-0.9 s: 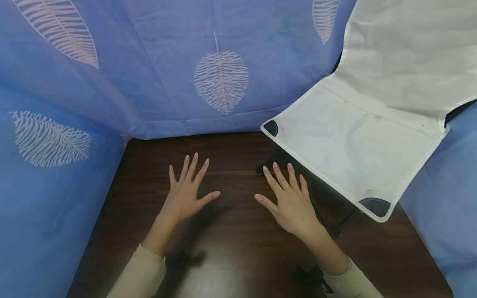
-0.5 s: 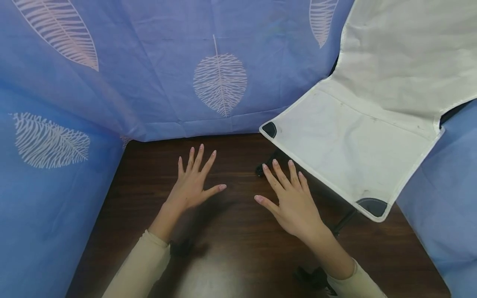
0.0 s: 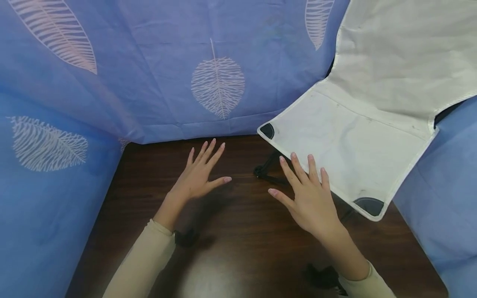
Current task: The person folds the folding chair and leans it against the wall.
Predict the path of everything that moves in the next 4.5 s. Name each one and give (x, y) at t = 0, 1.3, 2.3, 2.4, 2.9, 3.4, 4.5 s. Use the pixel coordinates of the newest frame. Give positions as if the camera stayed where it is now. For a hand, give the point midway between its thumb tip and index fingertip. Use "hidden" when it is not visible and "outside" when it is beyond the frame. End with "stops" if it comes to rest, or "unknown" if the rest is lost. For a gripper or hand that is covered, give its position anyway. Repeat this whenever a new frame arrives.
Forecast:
white fabric folding chair: (373, 114) (373, 114) (373, 114) (373, 115) (372, 114) (363, 115) (345, 117)
left hand: (232, 162) (264, 147) (278, 144) (278, 141) (278, 142) (273, 145) (265, 155)
right hand: (281, 175) (325, 185) (357, 196) (358, 196) (357, 195) (358, 196) (355, 206)

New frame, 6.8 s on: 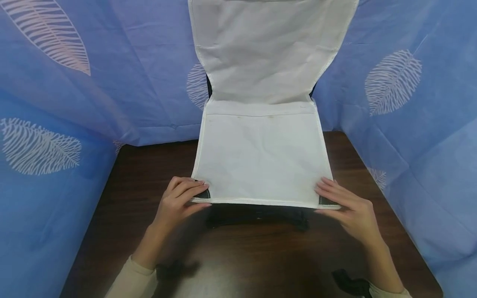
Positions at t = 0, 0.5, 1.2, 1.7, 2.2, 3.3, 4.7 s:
white fabric folding chair: (261, 115) (245, 116) (232, 115) (233, 116) (233, 116) (232, 116) (232, 122)
left hand: (215, 195) (202, 198) (191, 199) (191, 200) (189, 201) (186, 204) (192, 193)
right hand: (325, 201) (311, 198) (297, 195) (297, 195) (298, 197) (301, 197) (299, 193)

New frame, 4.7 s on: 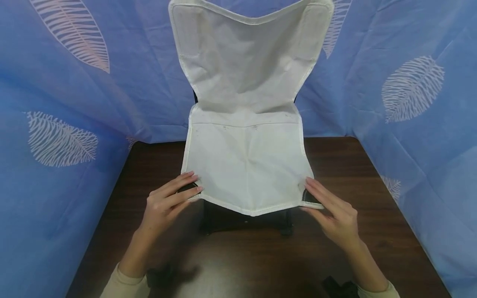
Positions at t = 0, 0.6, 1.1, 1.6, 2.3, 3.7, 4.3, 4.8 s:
white fabric folding chair: (246, 123) (248, 129) (250, 132) (262, 141) stops
left hand: (203, 193) (218, 180) (233, 171) (269, 175) (272, 176) (270, 179) (213, 159) (221, 188)
right hand: (311, 198) (305, 185) (296, 176) (291, 180) (281, 181) (282, 180) (360, 169) (282, 206)

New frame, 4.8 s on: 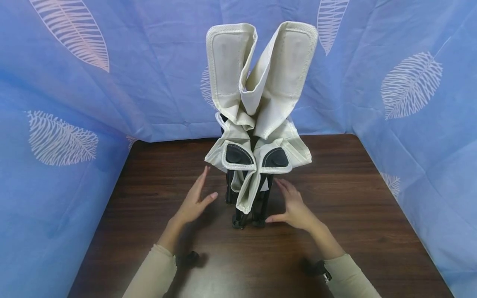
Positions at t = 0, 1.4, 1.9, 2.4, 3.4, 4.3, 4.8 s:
white fabric folding chair: (255, 132) (253, 130) (252, 124) (249, 112) (246, 92) (241, 82) (241, 81)
left hand: (217, 179) (240, 206) (239, 202) (239, 191) (237, 171) (236, 159) (236, 160)
right hand: (277, 198) (262, 206) (259, 201) (259, 189) (255, 170) (253, 159) (253, 159)

